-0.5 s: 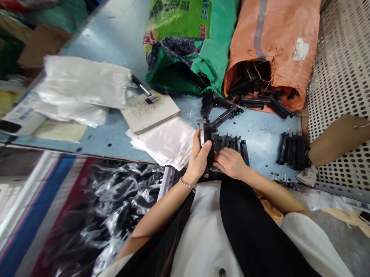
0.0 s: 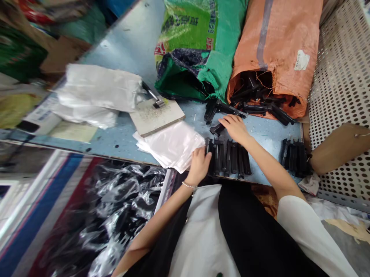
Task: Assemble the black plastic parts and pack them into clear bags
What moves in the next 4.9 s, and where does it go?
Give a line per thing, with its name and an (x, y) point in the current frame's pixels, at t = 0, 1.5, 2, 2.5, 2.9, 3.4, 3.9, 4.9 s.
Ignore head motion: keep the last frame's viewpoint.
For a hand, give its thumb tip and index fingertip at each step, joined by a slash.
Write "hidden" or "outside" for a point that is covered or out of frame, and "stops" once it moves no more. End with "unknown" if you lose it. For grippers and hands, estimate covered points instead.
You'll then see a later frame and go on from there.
black plastic clamp part: (210, 155) hidden hidden hidden hidden hidden hidden (220, 161)
black plastic clamp part: (221, 127) (215, 144) (211, 156) (214, 157) (217, 157) (221, 157) (221, 157) (213, 156)
black plastic clamp part: hidden (229, 110) (229, 111) (212, 147) (204, 173) (186, 150) (171, 146) hidden
left hand: (210, 152)/(209, 146) (217, 139)/(218, 141) (209, 152)/(207, 143) (208, 141)/(210, 135) (194, 153)/(198, 156) (173, 138)/(171, 142) (175, 167)/(184, 155) (158, 161)/(162, 160)
right hand: (224, 125)/(218, 123) (216, 168)/(219, 165) (234, 112)/(234, 106) (233, 138)/(228, 129) (223, 174)/(219, 164) (208, 160)/(204, 163) (196, 152)/(189, 161) (218, 170)/(216, 159)

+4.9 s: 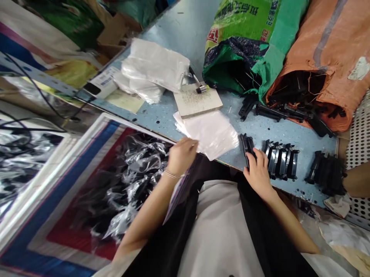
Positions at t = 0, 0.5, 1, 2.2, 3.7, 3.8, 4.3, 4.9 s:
black plastic clamp part: hidden hidden hidden (285, 163) (285, 163) (285, 163) (285, 163) (271, 159)
black plastic clamp part: (272, 159) (272, 159) (272, 159) (258, 151) (226, 162) (230, 161) (219, 158) hidden
black plastic clamp part: (248, 152) (247, 146) (221, 138) hidden hidden hidden hidden hidden
clear plastic bag: (213, 134) (215, 135) (220, 135) hidden hidden hidden hidden hidden
clear plastic bag: hidden hidden hidden (216, 136) (217, 138) (216, 137) (216, 150) hidden
left hand: (196, 144)/(198, 144) (211, 131)/(205, 129) (220, 160)/(234, 151) (219, 134)/(219, 136) (213, 162)/(225, 147) (207, 160)/(218, 143) (207, 178)/(215, 169) (145, 160)/(144, 168)
right hand: (247, 166)/(246, 155) (255, 160)/(248, 156) (226, 151)/(223, 153) (257, 163)/(261, 155) (231, 165)/(225, 160) (237, 162)/(228, 166) (224, 190)/(218, 170) (265, 168)/(278, 156)

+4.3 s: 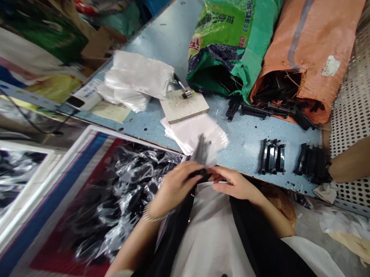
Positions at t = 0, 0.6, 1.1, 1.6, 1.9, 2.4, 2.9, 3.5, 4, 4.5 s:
black plastic clamp part: (267, 156) (260, 155) (247, 150) (211, 138) (220, 143) (199, 151) hidden hidden hidden hidden
black plastic clamp part: (280, 158) (280, 158) (280, 158) (280, 158) (280, 158) (280, 158) (278, 155) (263, 149) (221, 139) (211, 138)
clear plastic bag: hidden (203, 136) (205, 137) (202, 136) (205, 134) (200, 146) hidden hidden hidden hidden
left hand: (195, 178)/(202, 168) (133, 167)/(132, 176) (202, 133)/(197, 134) (195, 136)/(203, 125) (202, 155)/(211, 141) (199, 178)/(208, 168) (127, 207)/(112, 215) (205, 134)/(201, 135) (201, 132)/(194, 129) (193, 135)/(202, 122)
right hand: (212, 188)/(206, 170) (255, 164)/(266, 152) (247, 163)/(247, 158) (220, 138)/(207, 145) (228, 145)/(216, 153) (220, 183)/(213, 166) (269, 164)/(284, 159) (262, 160)/(262, 154) (232, 147)/(226, 149) (220, 140)/(209, 145)

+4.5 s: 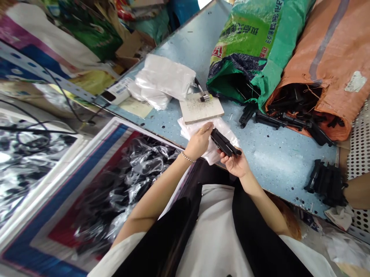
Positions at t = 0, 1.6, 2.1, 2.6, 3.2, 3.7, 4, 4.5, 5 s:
black plastic clamp part: (269, 120) (269, 120) (271, 136) (274, 161) (277, 154) (278, 152) (278, 147) (284, 148) (302, 164)
black plastic clamp part: hidden hidden hidden (305, 123) (305, 123) (305, 123) (305, 123) (305, 123) (293, 129)
right hand: (232, 146)/(220, 150) (259, 136)/(258, 134) unknown

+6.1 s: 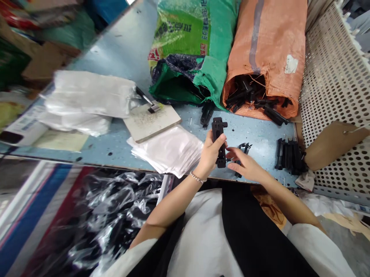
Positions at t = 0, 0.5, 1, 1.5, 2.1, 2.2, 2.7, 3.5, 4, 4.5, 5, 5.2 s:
black plastic clamp part: (219, 142) (304, 151) stops
black plastic clamp part: (207, 113) (207, 110) (231, 156) (219, 151) (216, 143) (214, 140) (217, 140) (225, 139) (221, 148) (233, 158) stops
black plastic clamp part: hidden hidden (274, 114) (274, 114) (274, 114) (274, 114) (274, 114) (274, 114) (276, 114) (235, 130) (225, 144) (213, 144)
left hand: (227, 136)/(224, 135) (212, 118)/(203, 105) (226, 148)/(236, 154) (221, 148)/(224, 150) (219, 134)/(219, 139) (219, 133)/(218, 138) (220, 137)/(220, 137) (231, 142)/(227, 135) (224, 145)/(221, 142) (223, 142)/(222, 133) (227, 150)/(221, 131) (216, 140)/(215, 127)
right hand: (225, 164)/(223, 154) (303, 156)/(311, 154) (246, 147)/(241, 131) (232, 141)/(230, 138) (218, 164)/(223, 168) (219, 163)/(223, 170) (244, 144)/(234, 150) (223, 145)/(223, 140) (254, 119)/(256, 120) (242, 137)/(239, 134) (232, 132)/(233, 143) (224, 148)/(226, 155)

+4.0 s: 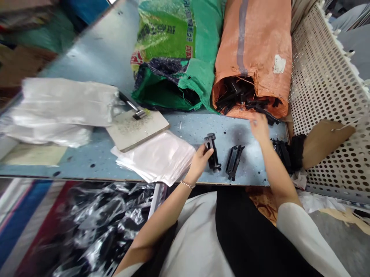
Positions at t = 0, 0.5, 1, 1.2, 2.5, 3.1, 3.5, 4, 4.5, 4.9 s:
black plastic clamp part: (212, 152) (224, 162) (224, 162) (224, 162) (224, 162) (224, 162) (224, 162) (224, 162) hidden hidden
black plastic clamp part: (267, 115) (225, 134) (214, 150) (202, 150) (217, 165) hidden hidden hidden hidden hidden
black plastic clamp part: hidden hidden hidden hidden (223, 141) (212, 155) (211, 154) (200, 157) hidden hidden
black plastic clamp part: hidden hidden hidden hidden hidden hidden hidden (224, 102) (217, 132) (205, 148)
left hand: (215, 149)/(213, 145) (214, 146)/(214, 136) (217, 155)/(211, 135) (205, 145)/(204, 131) (227, 147)/(227, 137) (214, 146)/(215, 149) (212, 143)/(215, 149) (200, 149)/(195, 142) (203, 134)/(217, 138) (209, 146)/(207, 138)
right hand: (246, 120)/(248, 121) (234, 140)/(230, 137) (221, 137)/(224, 147) (213, 154)/(217, 159) (233, 138)/(231, 137) (220, 142)/(220, 146) (211, 179)/(216, 173) (220, 115)/(223, 115) (227, 135)/(226, 136) (221, 151)/(220, 155)

